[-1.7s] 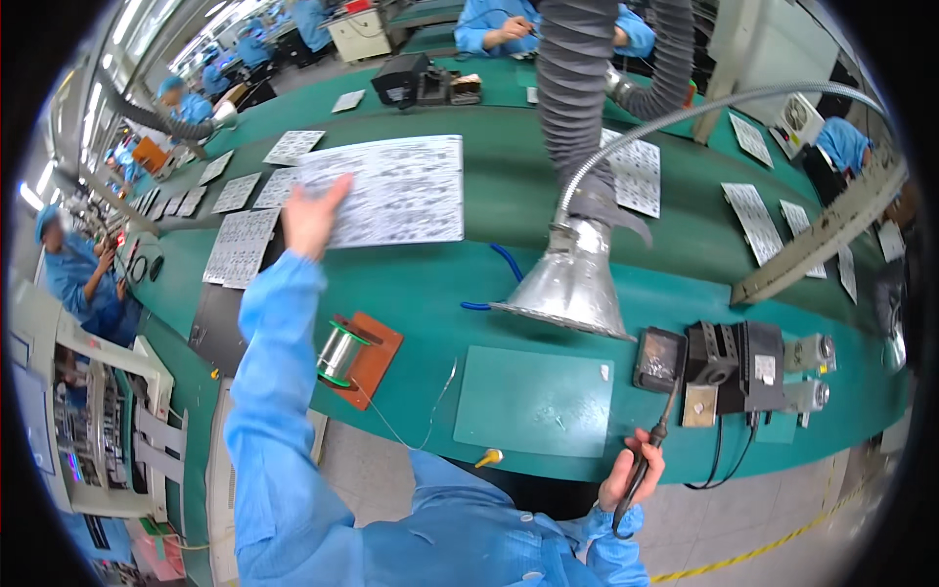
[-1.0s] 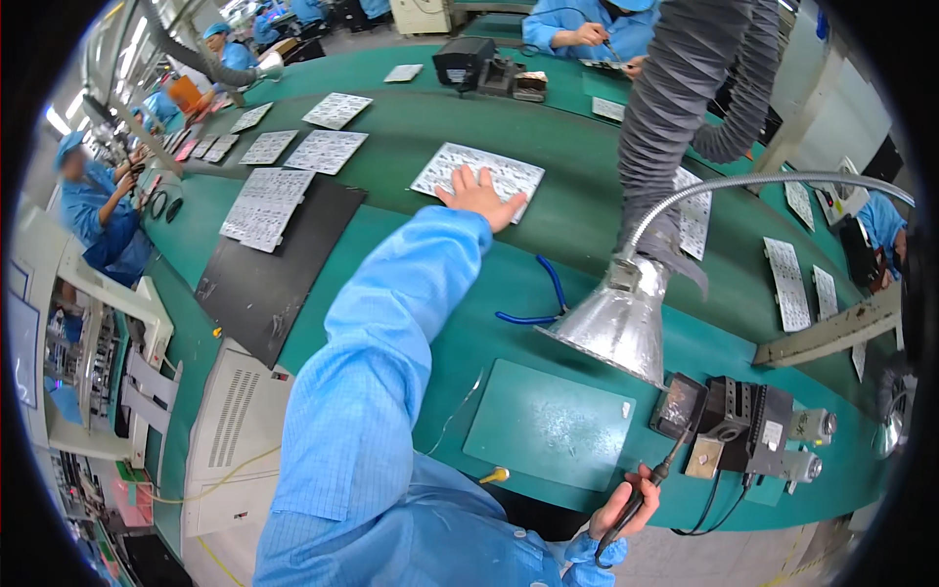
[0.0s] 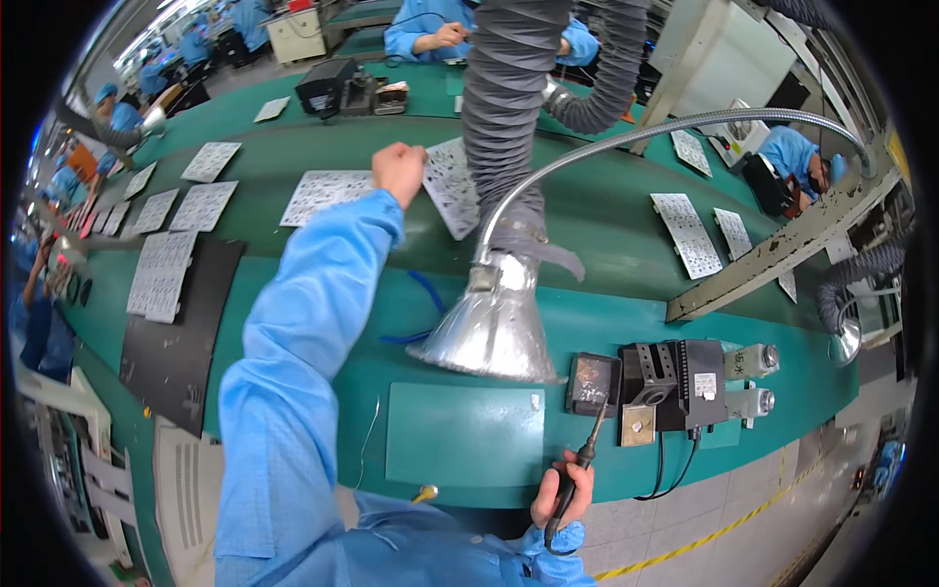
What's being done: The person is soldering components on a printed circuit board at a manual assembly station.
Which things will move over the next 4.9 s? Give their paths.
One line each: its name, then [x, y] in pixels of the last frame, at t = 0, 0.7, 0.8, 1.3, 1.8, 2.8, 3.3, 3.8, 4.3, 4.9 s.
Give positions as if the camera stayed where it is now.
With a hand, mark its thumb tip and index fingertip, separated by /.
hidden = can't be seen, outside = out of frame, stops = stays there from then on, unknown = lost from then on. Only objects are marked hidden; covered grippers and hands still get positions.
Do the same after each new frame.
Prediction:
white circuit board panel: [456, 186] [428, 502] [452, 476] [467, 441] stops
soldering iron: [584, 456] [560, 474] [573, 455] [565, 457] [520, 490] [507, 522] [507, 523] [504, 526] [506, 526] [600, 438]
solder wire strand: [368, 433] [368, 433] [370, 430] [375, 420] [410, 495] [439, 499] [440, 498] [441, 498] [416, 492] [386, 484]
left hand: [420, 154]/[420, 160] [356, 444]/[358, 453] [387, 424]/[387, 428] [375, 424]/[371, 409] [413, 501]/[412, 497] [443, 508]/[436, 510] stops
right hand: [554, 476]/[572, 465] [524, 509]/[555, 486] [538, 483]/[566, 466] [542, 481]/[555, 463] [523, 524]/[533, 492] [507, 540]/[518, 527] [509, 540]/[514, 529] [503, 545]/[513, 533] [506, 545]/[511, 532] [598, 455]/[614, 427]

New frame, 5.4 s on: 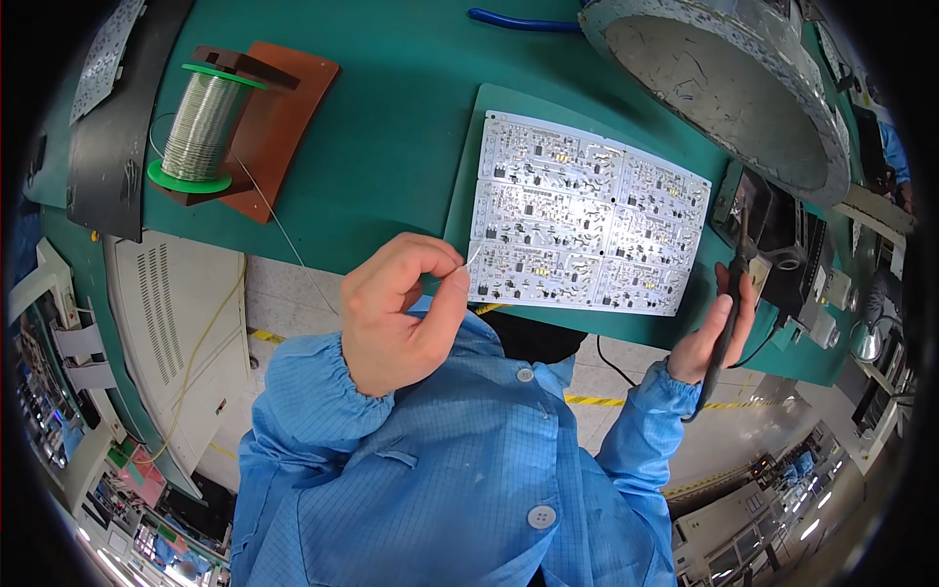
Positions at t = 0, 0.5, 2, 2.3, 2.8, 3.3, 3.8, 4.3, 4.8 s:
white circuit board panel: [588, 216] [588, 216] [588, 216] [588, 216] [588, 216] [588, 216] [569, 211] stops
soldering iron: [737, 271] [756, 276] [666, 224] [668, 223] [668, 221] [738, 267] [683, 273] [714, 286] [697, 338]
solder wire strand: [467, 264] [464, 229] [574, 151] [576, 149] [570, 151] [453, 190] [433, 183] [478, 214] [619, 278]
left hand: [455, 277]/[451, 275] [456, 243]/[449, 238] [556, 162]/[558, 159] [558, 159]/[559, 158] [552, 160]/[555, 160] [447, 200]/[440, 200] [429, 194]/[421, 192] [460, 226]/[460, 218] [595, 293]/[613, 291]
right hand: [725, 296]/[743, 272] [750, 311]/[764, 289] [678, 260]/[676, 231] [686, 262]/[675, 228] [694, 256]/[682, 228] [722, 291]/[743, 269] [638, 300]/[682, 281] [675, 315]/[714, 295] [706, 373]/[709, 337]

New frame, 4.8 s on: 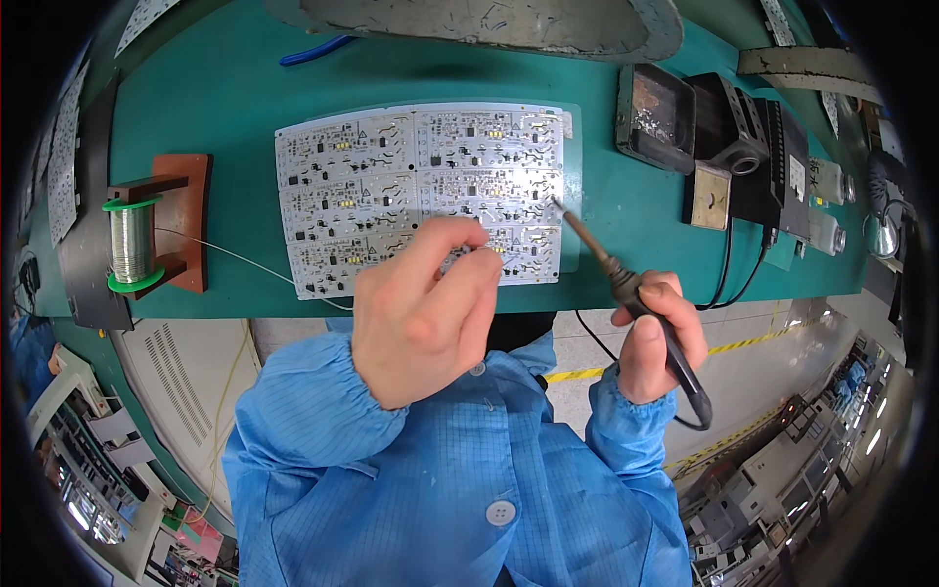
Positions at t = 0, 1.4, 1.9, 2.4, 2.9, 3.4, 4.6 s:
soldering iron: [628, 289] [691, 195] [672, 189] [661, 216] [545, 272] [648, 243] [675, 218]
solder wire strand: [496, 249] [403, 240] [360, 210] [404, 233] [511, 350] [408, 280] [276, 199]
left hand: [476, 273]/[487, 266] [394, 255]/[398, 238] [349, 239]/[351, 220] [397, 256]/[391, 244] [486, 356]/[496, 350] [389, 300]/[391, 287] [267, 221]/[273, 200]
right hand: [649, 330]/[647, 284] [675, 250]/[693, 205] [657, 227]/[680, 195] [646, 267]/[668, 223] [522, 341]/[554, 293] [603, 289]/[654, 258] [637, 250]/[673, 227]

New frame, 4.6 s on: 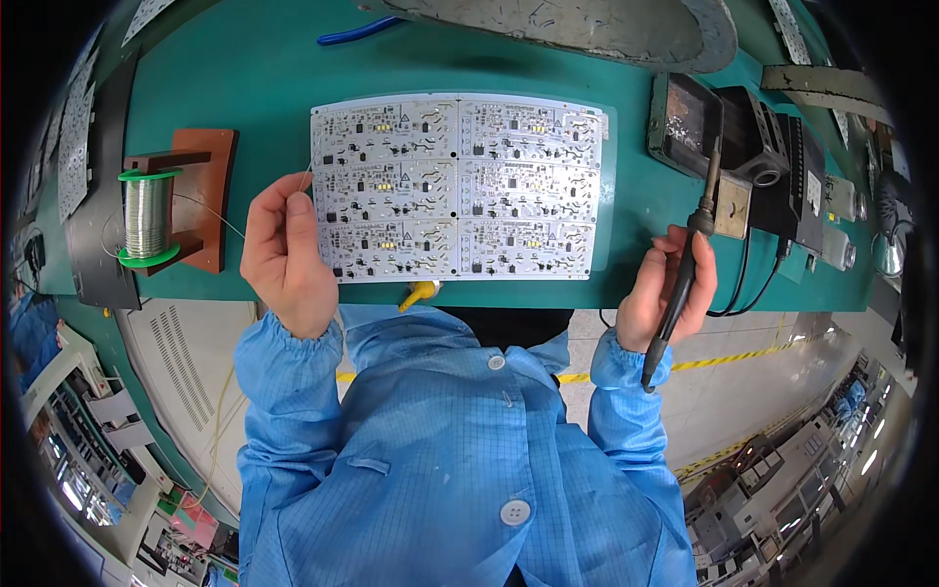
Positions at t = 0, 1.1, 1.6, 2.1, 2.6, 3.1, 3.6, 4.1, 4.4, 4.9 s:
white circuit board panel: [455, 188] [456, 186] [456, 186] [456, 186] [456, 186] [456, 186] [455, 188] [457, 279] [500, 312] [475, 325]
soldering iron: [700, 225] [705, 200] [719, 202] [713, 195] [712, 206] [713, 212] [642, 177] [681, 207] [723, 261] [689, 269]
solder wire strand: [305, 179] [275, 177] [283, 168] [280, 162] [280, 159] [265, 154] [282, 154] stops
left hand: [295, 201]/[301, 181] [288, 212]/[298, 186] [302, 208]/[306, 177] [291, 206]/[301, 175] [283, 205]/[293, 174] [272, 198]/[281, 164] [340, 193]/[317, 183] [274, 267]/[226, 248] [270, 298]/[231, 292] [288, 259]/[249, 199]
right hand: [662, 253]/[698, 233] [702, 230]/[714, 200] [704, 237]/[720, 208] [701, 231]/[715, 203] [697, 238]/[713, 210] [694, 242]/[713, 215] [592, 224]/[638, 187] [604, 265]/[683, 222] [679, 341]/[714, 271] [622, 345]/[650, 292]

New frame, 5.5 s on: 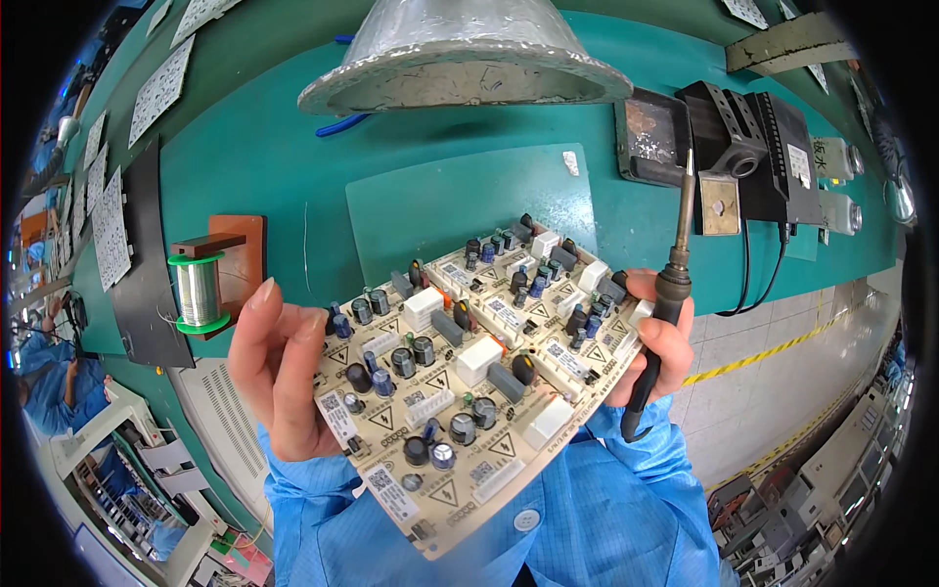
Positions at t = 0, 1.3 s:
white circuit board panel: [477, 374] [461, 355]
left hand: [338, 347]/[307, 307] [314, 321]/[293, 282]
right hand: [622, 363]/[642, 321] [594, 367]/[626, 321]

